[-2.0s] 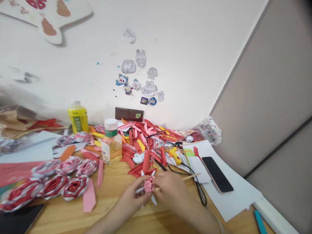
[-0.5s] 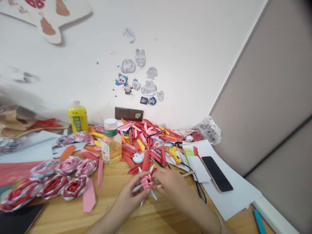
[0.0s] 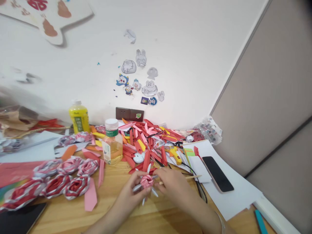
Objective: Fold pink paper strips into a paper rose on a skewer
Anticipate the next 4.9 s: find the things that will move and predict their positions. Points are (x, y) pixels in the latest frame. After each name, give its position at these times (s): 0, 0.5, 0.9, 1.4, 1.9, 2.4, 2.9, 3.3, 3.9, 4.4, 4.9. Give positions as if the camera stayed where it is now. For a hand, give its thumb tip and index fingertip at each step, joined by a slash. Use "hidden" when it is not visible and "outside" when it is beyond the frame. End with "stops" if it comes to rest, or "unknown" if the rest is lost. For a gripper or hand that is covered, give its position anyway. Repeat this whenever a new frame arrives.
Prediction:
pink and white paper rose: (147, 182) (152, 181) (149, 176) (146, 174) (146, 176) (147, 177) stops
wooden skewer: (188, 177) (188, 177) (188, 176) (184, 181) (186, 188) (187, 188) (187, 187) (155, 176) (154, 175) (188, 193) (188, 190)
left hand: (153, 187)/(149, 179) (152, 186)/(154, 177) (150, 179)/(150, 173) (149, 178)/(146, 175) (150, 180)/(148, 176) (150, 181)/(148, 177) (150, 180)/(149, 177) (151, 182)/(150, 179) stops
right hand: (155, 183)/(153, 178) (161, 177)/(156, 175) (159, 174)/(157, 170) (152, 176)/(150, 175) (153, 178)/(148, 178) (152, 180)/(148, 179) (153, 179)/(151, 181) (152, 177)/(150, 183) (155, 174)/(152, 187) (153, 181)/(150, 183) (154, 181)/(152, 185)

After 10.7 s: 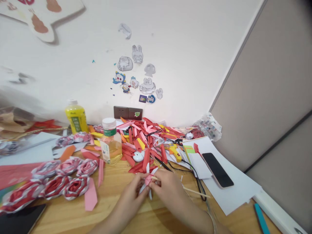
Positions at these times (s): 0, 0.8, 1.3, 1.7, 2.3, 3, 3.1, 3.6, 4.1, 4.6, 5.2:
pink and white paper rose: (148, 180) (148, 177) (146, 176) (146, 177) (138, 164) (150, 167) (152, 169) (148, 180) (152, 188) (152, 197) (152, 191)
wooden skewer: (186, 189) (187, 181) (187, 182) (183, 185) (160, 171) (197, 208) (162, 181) (166, 183) hidden hidden hidden
left hand: (150, 184)/(152, 180) (150, 181)/(150, 169) (148, 179)/(148, 171) (148, 180)/(149, 173) (141, 176)/(134, 160) (147, 183)/(142, 166) (140, 174)/(137, 164) (147, 178)/(146, 168) (149, 182)/(149, 174) (151, 184)/(148, 181) (150, 184)/(149, 176)
right hand: (152, 182)/(152, 186) (153, 179)/(148, 178) (153, 177)/(151, 178) (152, 181)/(147, 182) (163, 179)/(158, 169) (160, 172)/(154, 174) (160, 171)/(156, 173) (162, 172)/(157, 167) (158, 177)/(156, 178) (157, 184)/(157, 187) (159, 181)/(156, 181)

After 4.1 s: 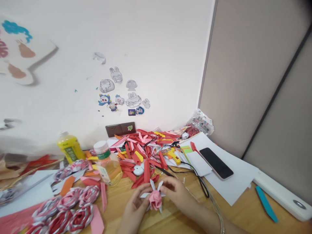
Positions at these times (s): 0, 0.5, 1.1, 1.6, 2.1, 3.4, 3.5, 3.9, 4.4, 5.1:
pink and white paper rose: (156, 199) (157, 207) (156, 202) (160, 213) (158, 212) (160, 217) (161, 218) (160, 218) (158, 217) (159, 213)
wooden skewer: hidden hidden hidden (201, 208) (199, 206) hidden hidden hidden (190, 195) (200, 206)
left hand: (152, 194)/(151, 185) (153, 195)/(151, 192) (152, 196)/(151, 188) (157, 200)/(156, 198) (158, 199)/(156, 197) (160, 202)/(155, 203) (161, 204)/(155, 204) (161, 203)/(153, 206) (155, 199)/(156, 206) (157, 202)/(155, 207)
right hand: (159, 186)/(158, 188) (160, 194)/(160, 197) (161, 190)/(159, 190) (159, 199)/(155, 192) (160, 199)/(160, 196) (158, 205)/(160, 199) (158, 206)/(160, 200) (160, 206)/(160, 201) (160, 205)/(160, 202) (159, 201)/(161, 205)

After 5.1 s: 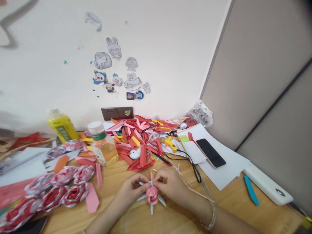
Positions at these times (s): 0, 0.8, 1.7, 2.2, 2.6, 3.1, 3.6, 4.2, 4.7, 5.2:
pink and white paper rose: (152, 194) (152, 203) (151, 196) (150, 194) (150, 190) (149, 177) (156, 174) (153, 190) stops
wooden skewer: (192, 190) (192, 190) hidden hidden hidden (159, 172) (173, 180) (191, 191) stops
left hand: (151, 185)/(149, 188) (151, 185)/(149, 185) (149, 179)/(144, 185) (147, 178)/(143, 184) (147, 175)/(143, 182) (141, 172)/(138, 176) (149, 181)/(150, 185) (151, 181)/(151, 179) (151, 185)/(151, 183) (151, 186)/(151, 184)
right hand: (153, 183)/(154, 187) (150, 190)/(149, 194) (156, 188)/(145, 194) (156, 186)/(145, 190) (156, 182)/(146, 187) (158, 174)/(151, 168) (161, 162)/(162, 163) (154, 182)/(153, 176) (154, 182)/(154, 180) (153, 183)/(152, 182)

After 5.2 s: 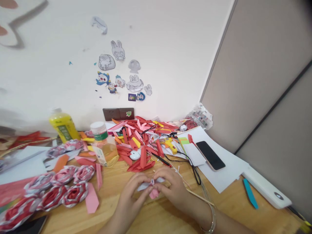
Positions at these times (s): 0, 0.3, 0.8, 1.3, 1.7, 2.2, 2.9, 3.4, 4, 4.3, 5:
pink and white paper rose: (154, 192) (154, 198) (154, 198) (154, 196) (153, 198) (152, 197) (151, 206) (152, 205) (151, 203) (151, 203) (151, 188)
left hand: (152, 187)/(151, 185) (152, 186)/(149, 188) (153, 184)/(148, 190) (152, 188)/(148, 191) (151, 190)/(150, 193) (151, 187)/(148, 191) (151, 188)/(146, 191) (151, 188)/(146, 191) (151, 187)/(146, 190) (151, 186)/(145, 190) (146, 176)/(143, 181)
right hand: (153, 184)/(152, 183) (151, 188)/(155, 184) (153, 187)/(156, 185) (154, 188)/(155, 186) (152, 189)/(156, 191) (152, 189)/(151, 190) (152, 196)/(148, 203) (157, 195)/(143, 204) (155, 193)/(143, 199) (155, 192)/(143, 199) (157, 174)/(153, 171)

